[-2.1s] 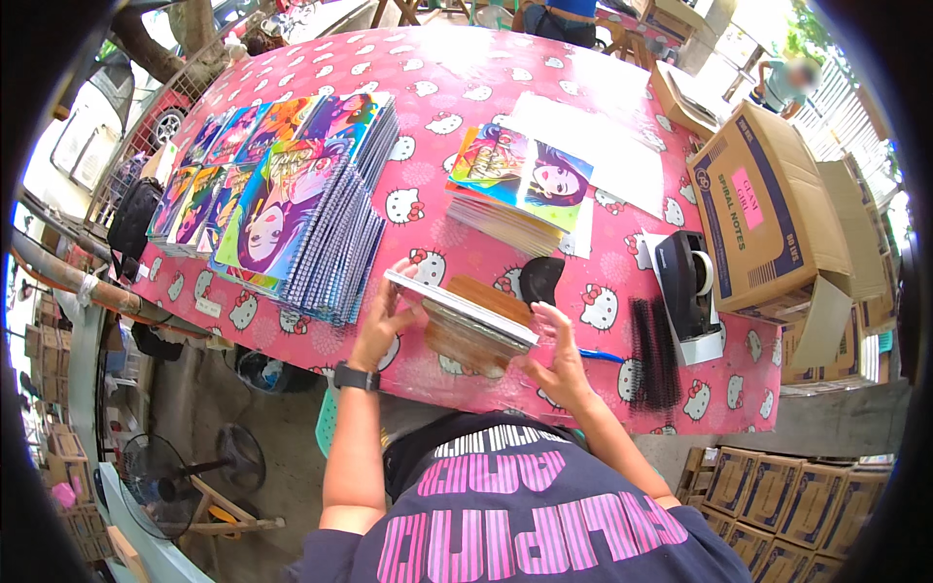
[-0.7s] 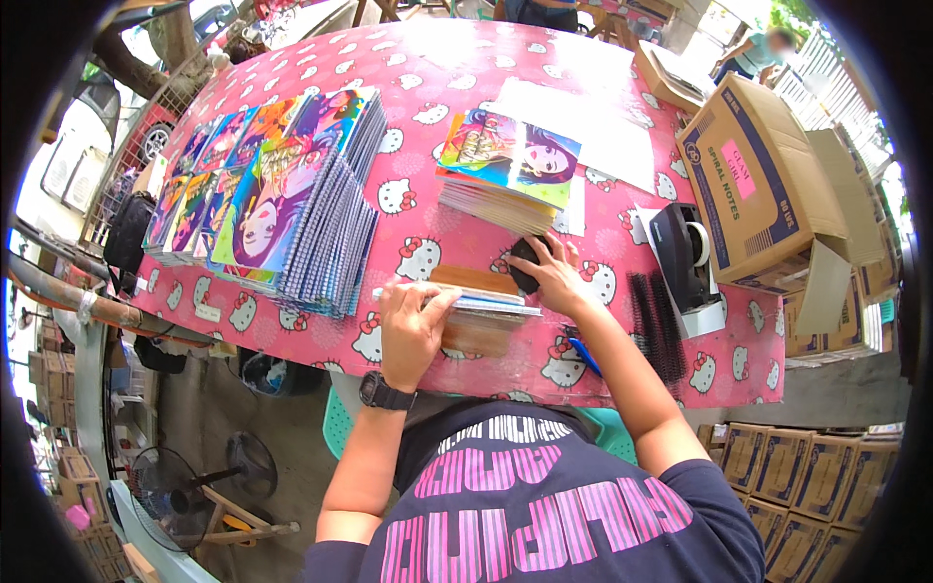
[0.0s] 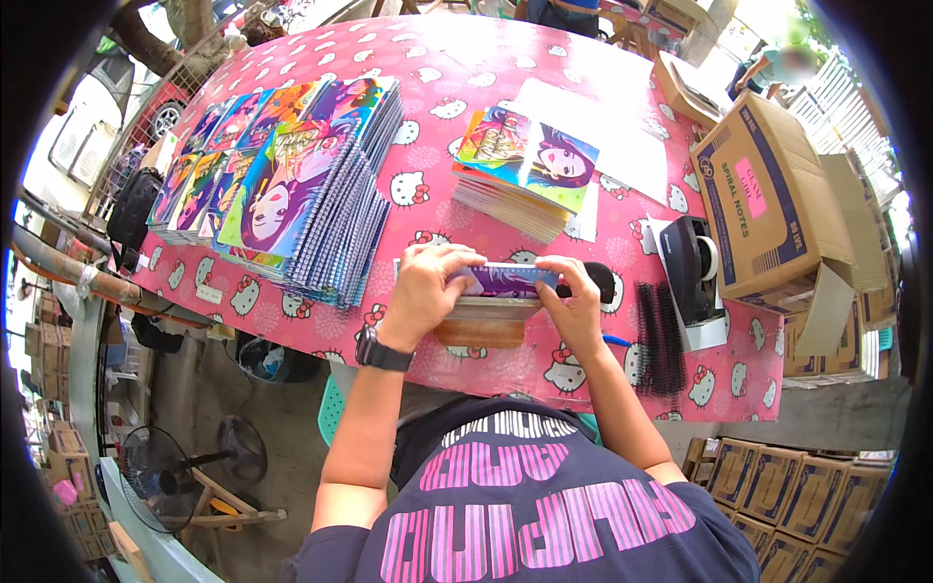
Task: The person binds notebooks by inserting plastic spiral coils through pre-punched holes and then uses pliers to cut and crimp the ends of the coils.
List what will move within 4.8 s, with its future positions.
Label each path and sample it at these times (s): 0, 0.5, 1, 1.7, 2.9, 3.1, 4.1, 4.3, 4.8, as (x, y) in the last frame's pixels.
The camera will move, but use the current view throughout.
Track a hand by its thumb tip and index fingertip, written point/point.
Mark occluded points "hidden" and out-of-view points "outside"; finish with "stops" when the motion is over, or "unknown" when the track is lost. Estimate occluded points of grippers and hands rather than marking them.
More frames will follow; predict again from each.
punched notebook with colorful cover: (484, 286) (483, 293) (475, 305) (477, 305) (476, 291) (491, 291) (470, 293) (469, 291) (465, 282)
bundle of black spiral coils: (660, 338) (660, 338) (660, 338) (660, 338) (660, 338) (660, 338) (649, 334) (639, 277) (630, 255)
left hand: (471, 285)/(481, 260) (489, 317)/(488, 272) (491, 327)/(493, 318) (484, 340)/(490, 340) (419, 264)/(405, 246) (474, 287)/(444, 257) (551, 312)/(532, 300) (549, 314)/(535, 298) (525, 297)/(530, 288)
right hand: (541, 288)/(541, 260) (552, 334)/(532, 311) (612, 349)/(604, 325) (599, 348)/(594, 332) (532, 257)/(525, 262) (576, 275)/(579, 274) (626, 330)/(658, 310) (626, 278)/(640, 260) (626, 270)/(618, 242)

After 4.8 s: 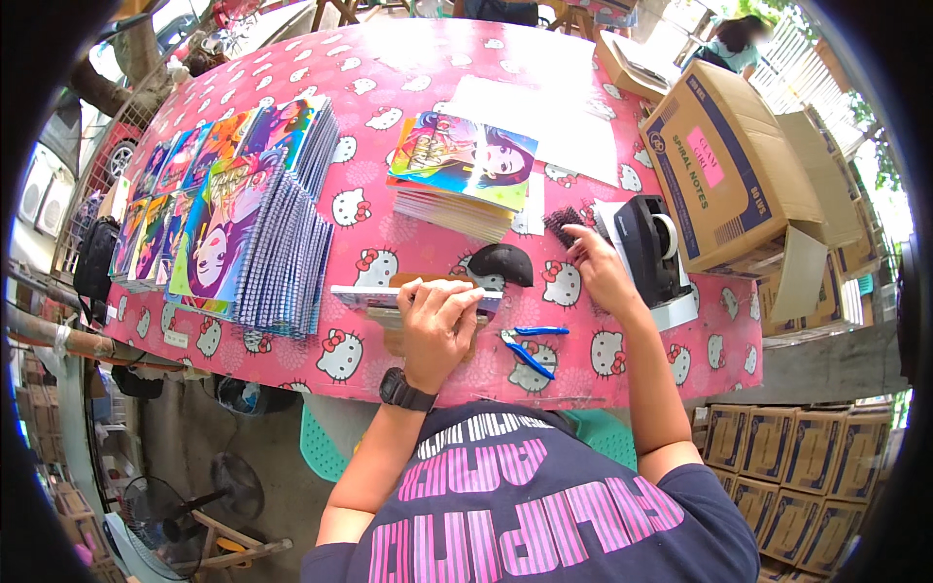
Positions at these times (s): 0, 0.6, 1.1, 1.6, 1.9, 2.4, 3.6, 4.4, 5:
single black spiral coil: hidden (565, 309) (563, 315) (566, 321) (563, 326) (560, 334) (555, 313) (553, 313) (543, 318)
left hand: (473, 305)/(477, 296) (477, 317)/(480, 314) (480, 324)/(481, 321) (483, 326)/(481, 323) (481, 332)/(480, 330) (479, 341)/(479, 338) (475, 315)/(467, 304) (476, 312)/(476, 309) (485, 322)/(489, 304)
right hand: (579, 260)/(568, 232) (516, 309)/(508, 299) (510, 322)/(503, 309) (515, 325)/(505, 313) (513, 327)/(503, 318) (511, 336)/(501, 325) (508, 316)/(502, 307) (502, 311)/(495, 299) (500, 325)/(501, 309)

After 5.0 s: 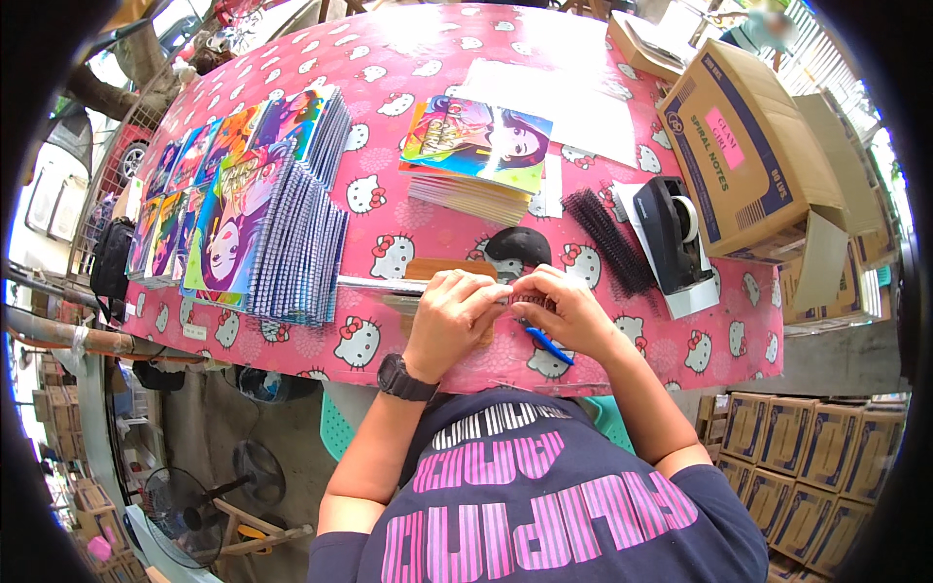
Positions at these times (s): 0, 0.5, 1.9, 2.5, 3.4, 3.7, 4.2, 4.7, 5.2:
curved black rubber pad: (518, 245) (518, 245) (518, 245) (518, 248) (509, 274) (511, 288) (541, 272) (532, 275) (509, 297)
single black spiral coil: (561, 303) (562, 305) (565, 304) (571, 300) (553, 309) (564, 318) (553, 321) (551, 325) (537, 326)
left hand: (502, 307)/(506, 289) (499, 313)/(503, 298) (494, 299)/(489, 288) (508, 305)/(504, 290) (482, 300)/(490, 282) (500, 317)/(496, 307) (494, 317)/(489, 298) (484, 325)/(484, 304) (465, 322)/(466, 297)
right hand: (518, 311)/(518, 294) (520, 314)/(518, 297) (508, 299)/(504, 285) (526, 277)/(522, 232) (521, 312)/(498, 262) (527, 312)/(499, 270) (532, 266)/(537, 238) (531, 308)/(520, 264) (519, 306)/(496, 298)

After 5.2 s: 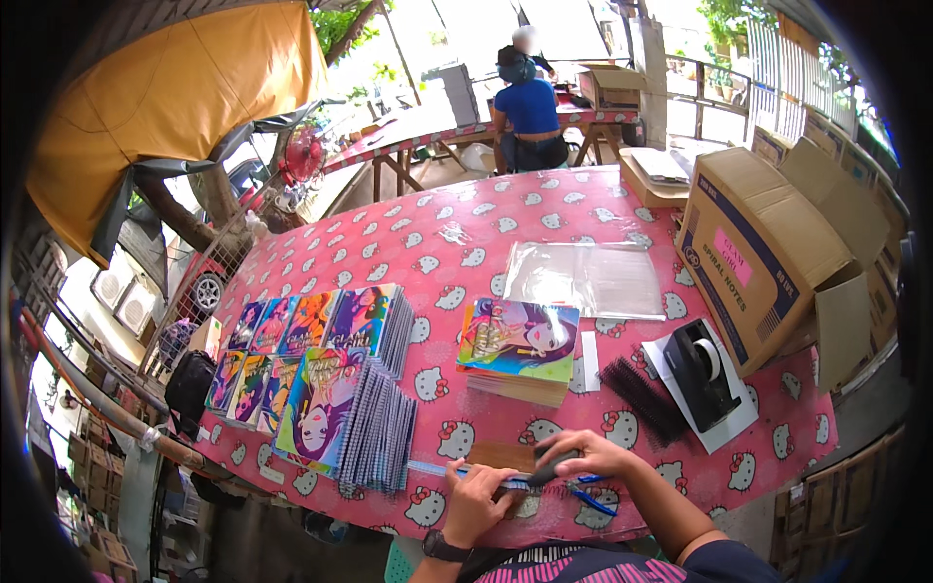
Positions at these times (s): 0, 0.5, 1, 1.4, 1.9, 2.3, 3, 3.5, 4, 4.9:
punched notebook with colorful cover: (472, 475) (476, 473) (475, 475) (478, 475) (488, 471) (478, 473) (487, 477) (493, 473) (499, 467) (490, 476)
curved black rubber pad: (551, 468) (542, 464) (548, 457) (532, 456) (525, 438) (500, 466) (490, 456) (476, 448) (489, 429) hidden
single black spiral coil: (574, 488) (564, 490) (566, 484) (563, 480) (553, 481) (544, 484) (520, 477) (509, 475) (510, 464) (495, 467)
left hand: (516, 489)/(515, 471) (516, 490)/(510, 454) (520, 489)/(518, 474) (501, 485)/(495, 467) (473, 472)/(456, 438) (448, 466)/(421, 438) (432, 460)/(423, 445) (433, 455)/(428, 440) (443, 453)/(438, 439) (448, 447)/(450, 439)
right hand: (556, 476)/(541, 469) (544, 474)/(531, 463) (556, 460)/(540, 455) (540, 468)/(526, 463) (533, 455)/(527, 441) (514, 470)/(505, 453) (494, 460)/(484, 446) (477, 448)/(468, 441) (493, 435)/(487, 407) (460, 447)/(464, 436)

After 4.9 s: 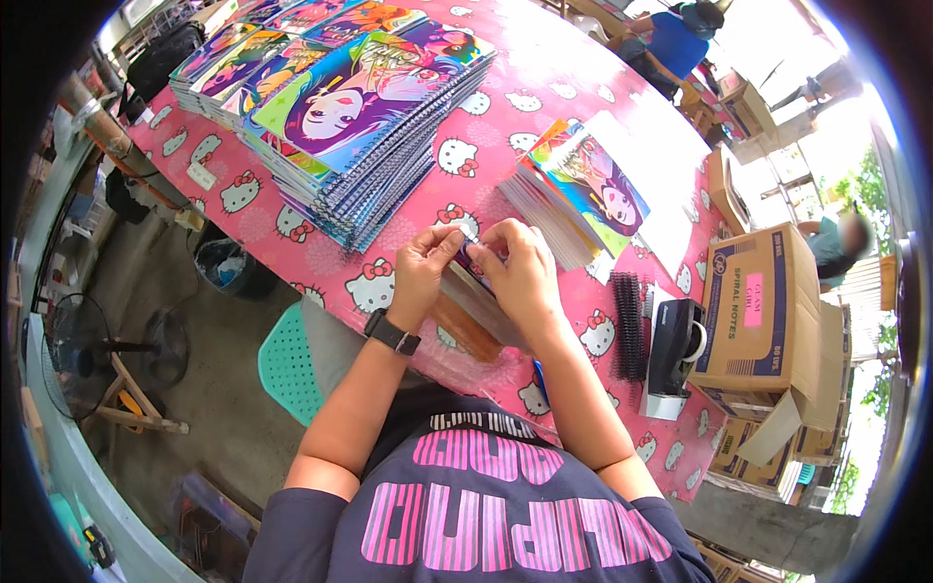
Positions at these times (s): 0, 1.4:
right hand: (481, 244)/(491, 236) (458, 250)/(474, 235)

